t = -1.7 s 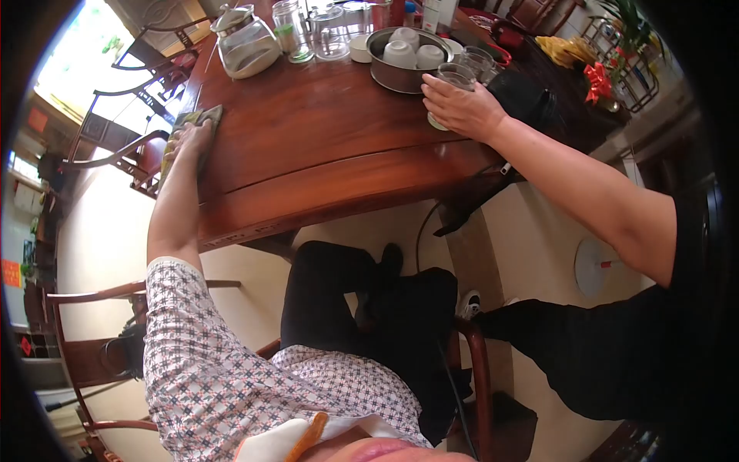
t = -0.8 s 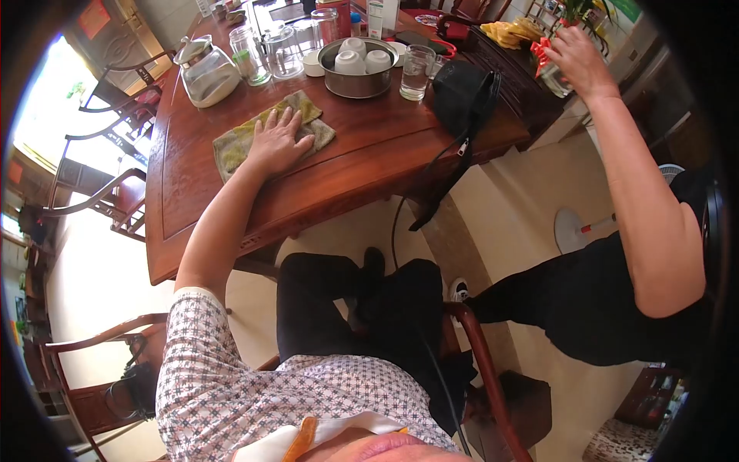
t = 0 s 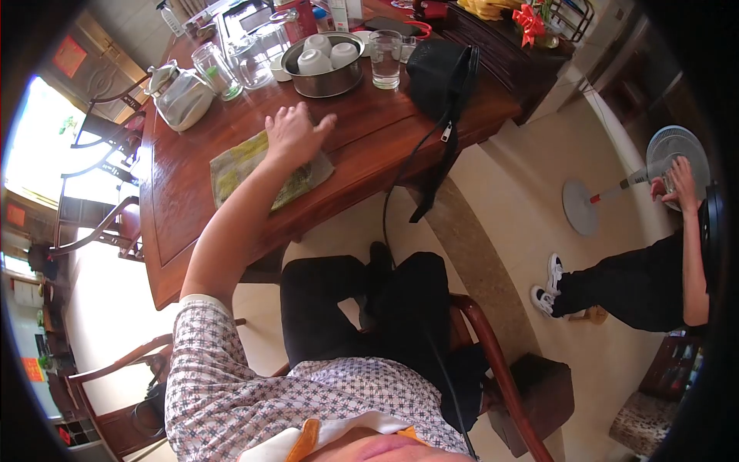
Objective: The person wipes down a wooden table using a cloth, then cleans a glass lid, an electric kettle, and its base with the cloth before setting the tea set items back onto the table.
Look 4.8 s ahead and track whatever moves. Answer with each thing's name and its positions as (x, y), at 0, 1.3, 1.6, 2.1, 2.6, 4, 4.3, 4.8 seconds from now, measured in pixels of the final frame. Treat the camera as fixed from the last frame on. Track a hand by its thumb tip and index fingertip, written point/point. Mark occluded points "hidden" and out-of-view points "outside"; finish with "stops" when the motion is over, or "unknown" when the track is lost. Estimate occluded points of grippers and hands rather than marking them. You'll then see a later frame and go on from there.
yellow-green striped cloth: (268, 171) (203, 198) (177, 230) (284, 154) (287, 158) (287, 152) (267, 169) (197, 194)
left hand: (333, 118)/(303, 105) (200, 190)/(187, 174) (175, 225)/(157, 207) (305, 148)/(301, 113) (304, 153)/(294, 122) (324, 144)/(303, 113) (292, 160)/(274, 132) (209, 180)/(189, 167)
right hand: (460, 307)/(459, 300) (453, 341)/(454, 336) (452, 347)/(453, 342) (451, 351)/(453, 347) (451, 352)/(452, 348) (475, 359)/(478, 355) (534, 378)/(536, 375) (594, 458)/(593, 456)

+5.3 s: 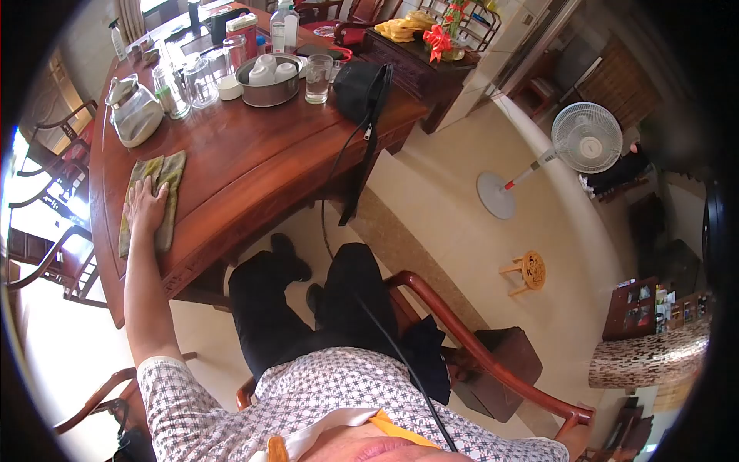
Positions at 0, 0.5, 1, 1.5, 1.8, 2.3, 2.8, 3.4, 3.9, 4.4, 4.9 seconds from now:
yellow-green striped cloth: (154, 201) (155, 198) (152, 207) (156, 236) (155, 237) (141, 226) (114, 190) (106, 173) (110, 196) (139, 230) (239, 162)
left hand: (165, 186)/(145, 177) (162, 187)/(146, 176) (157, 202)/(145, 186) (163, 238)/(145, 217) (164, 235)/(146, 214) (148, 210)/(127, 201) (122, 170)/(103, 171) (115, 164)/(106, 156) (120, 184)/(103, 182) (154, 216)/(131, 207) (263, 165)/(247, 136)
right hand: (587, 405)/(583, 405) (613, 402)/(610, 400) (563, 275)/(570, 266) (448, 312)/(447, 310) (438, 325)/(439, 301) (432, 319)/(436, 298) (436, 327)/(443, 308) (440, 324)/(444, 310) stops

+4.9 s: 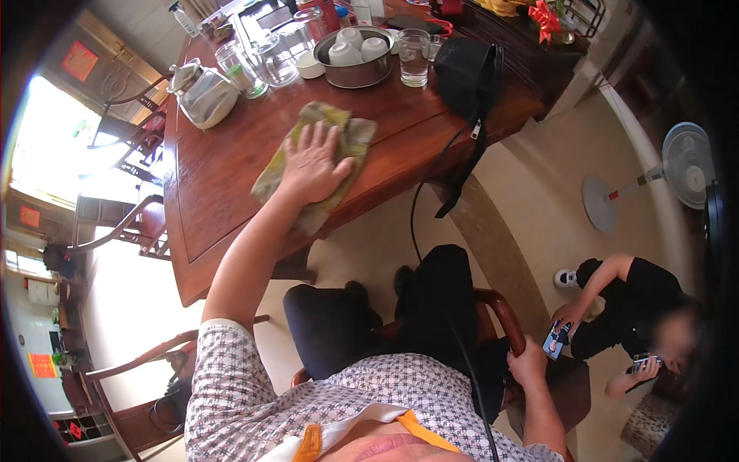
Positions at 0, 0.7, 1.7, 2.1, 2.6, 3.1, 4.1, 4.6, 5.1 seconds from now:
yellow-green striped cloth: (316, 162) (362, 146) (197, 217) (244, 207) (286, 186) (286, 186) (286, 186) (286, 186) (296, 172)
left hand: (349, 161)/(330, 125) (391, 159)/(384, 120) (206, 204)/(187, 196) (266, 200)/(247, 171) (332, 220)/(323, 181) outside (192, 460)/(170, 457) (228, 325)/(213, 288) (289, 195)/(280, 168)

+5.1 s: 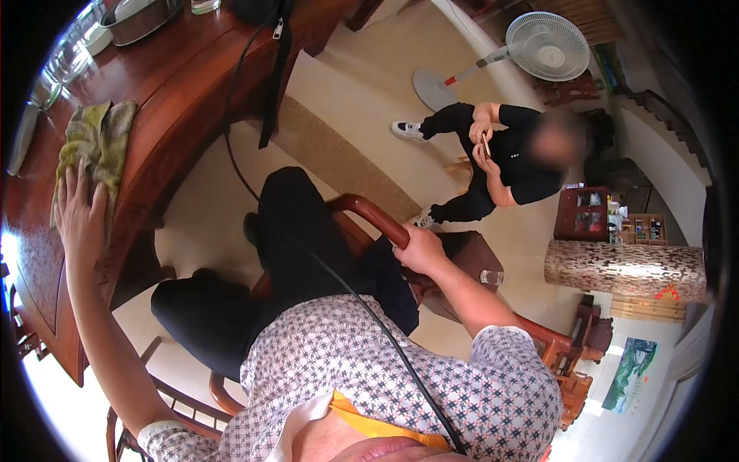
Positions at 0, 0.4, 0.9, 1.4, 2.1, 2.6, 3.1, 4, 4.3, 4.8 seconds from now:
yellow-green striped cloth: (95, 162) (138, 120) (80, 186) (63, 251) (133, 101) (109, 133) (39, 266) (117, 117) (88, 176) (86, 222)
left hand: (95, 191)/(79, 165) (146, 137)/(132, 104) (69, 237)/(54, 208) (57, 242)/(39, 248) (162, 84)/(136, 60) (128, 125)/(95, 93) (39, 252)/(20, 257) (141, 90)/(109, 76) (92, 174)/(62, 158) (72, 245)/(52, 227)

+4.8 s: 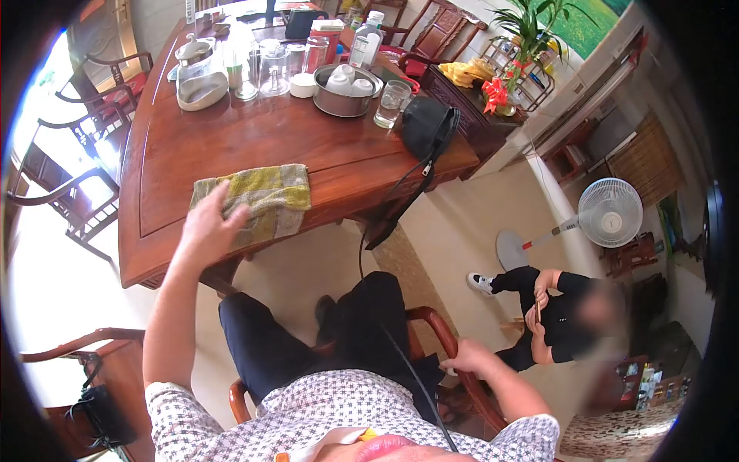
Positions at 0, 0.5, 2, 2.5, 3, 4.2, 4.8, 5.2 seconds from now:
yellow-green striped cloth: (252, 206) (252, 206) (269, 171) (222, 161) (212, 135) (266, 149) (244, 162) (220, 141)
left hand: (243, 209)/(225, 182) (203, 178)/(189, 169) (151, 207)/(142, 198) (138, 207)/(117, 208) (130, 209)/(117, 208) (130, 199)/(114, 204) (139, 198)/(117, 204) (144, 204)/(118, 204)
right hand: (447, 365)/(457, 354) (307, 173)/(315, 157) (322, 174)/(329, 144) (185, 177)/(206, 136) (190, 144)/(196, 120) (245, 152)/(255, 127) (215, 173)/(220, 145) (198, 150)/(199, 128)

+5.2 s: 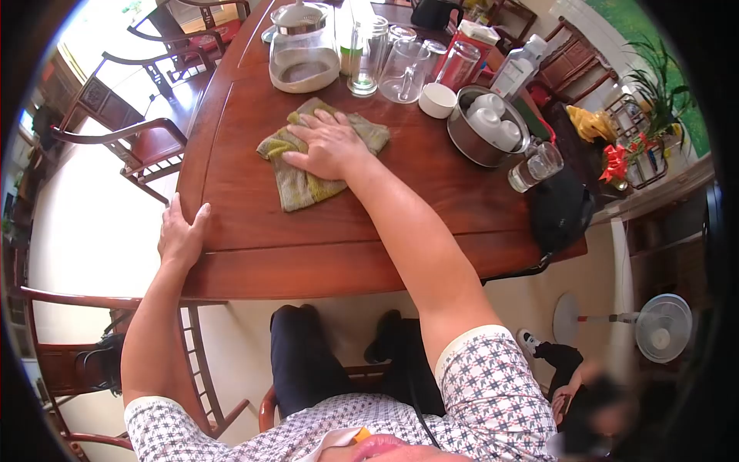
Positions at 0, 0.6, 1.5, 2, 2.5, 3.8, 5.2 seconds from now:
yellow-green striped cloth: (320, 154) (329, 164) (274, 165) (389, 180) (391, 180) (396, 178) (308, 99)
round glass lid: (270, 36) (270, 36) (270, 36) (270, 36) (291, 30) (248, 138) (291, 142)
left hand: (207, 208)/(174, 195) (203, 219)/(171, 197) (206, 218)/(174, 196) (201, 183)/(170, 164) (270, 29)/(284, 14) (247, 123)/(239, 112) (290, 132)/(286, 101)
right hand: (288, 158)/(295, 124) (301, 186)/(299, 150) (249, 180)/(264, 144) (366, 180)/(399, 149) (366, 180)/(399, 146) (360, 173)/(395, 146) (312, 108)/(323, 81)

